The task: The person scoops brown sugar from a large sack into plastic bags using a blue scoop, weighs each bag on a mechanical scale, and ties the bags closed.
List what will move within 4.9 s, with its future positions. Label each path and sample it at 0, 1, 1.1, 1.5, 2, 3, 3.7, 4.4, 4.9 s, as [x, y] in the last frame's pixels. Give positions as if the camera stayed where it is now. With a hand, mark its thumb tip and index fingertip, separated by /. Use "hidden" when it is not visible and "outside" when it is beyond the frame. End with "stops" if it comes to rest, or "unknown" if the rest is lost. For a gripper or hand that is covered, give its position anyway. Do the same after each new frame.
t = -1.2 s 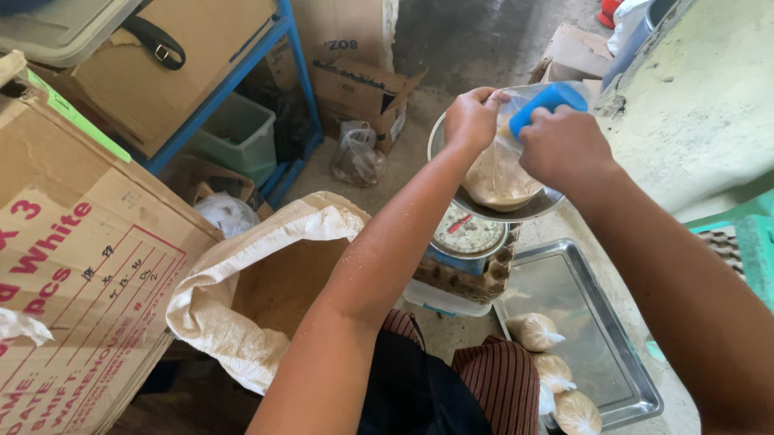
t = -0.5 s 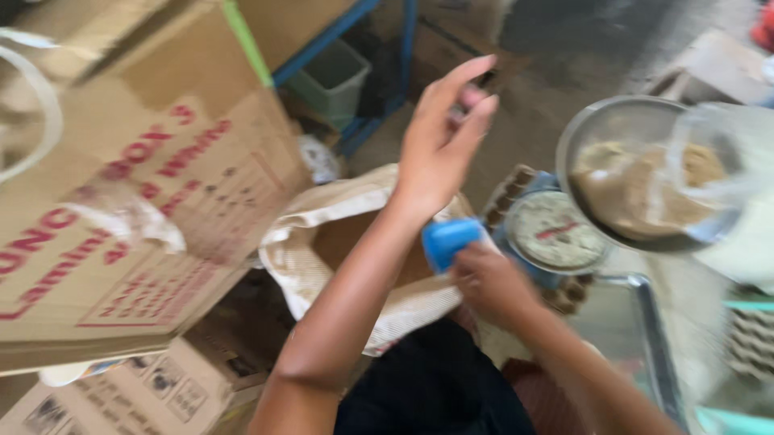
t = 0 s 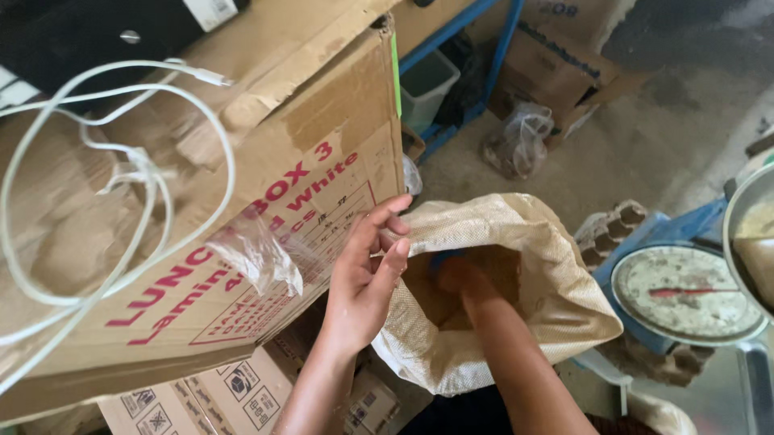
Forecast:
blue plastic scoop: [445, 260] [542, 267] [624, 265] outside outside outside outside [625, 272] [461, 282]
clear plastic bag of brown sugar: [759, 248] [759, 248] [759, 248] [759, 248] [773, 241] outside outside outside outside
left hand: [407, 245]/[403, 202] [556, 225]/[565, 181] [589, 197]/[602, 156] outside outside outside outside outside outside
right hand: [428, 278]/[437, 280] [589, 278]/[595, 292] [678, 284]/[678, 302] outside outside outside outside [515, 304]/[524, 282] outside

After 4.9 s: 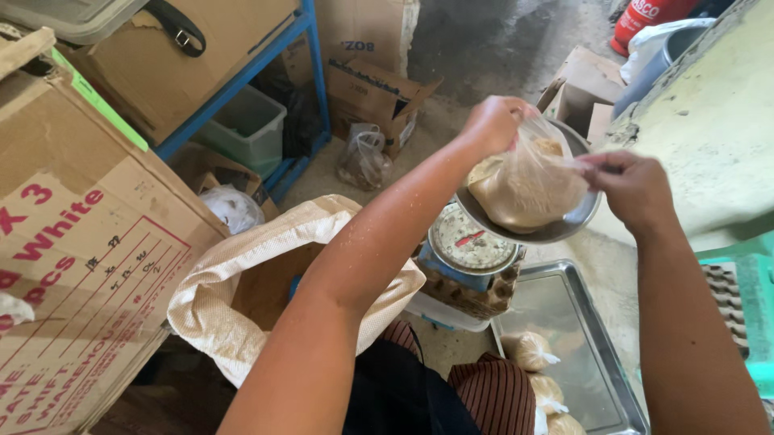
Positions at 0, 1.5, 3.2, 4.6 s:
clear plastic bag of brown sugar: [530, 179] [529, 154] [502, 281] [383, 434]
left hand: [528, 112]/[536, 114] [523, 77]/[526, 79] unknown
right hand: [576, 175]/[586, 149] [573, 133]/[594, 110] [584, 272]/[595, 262] [409, 411]/[405, 403]

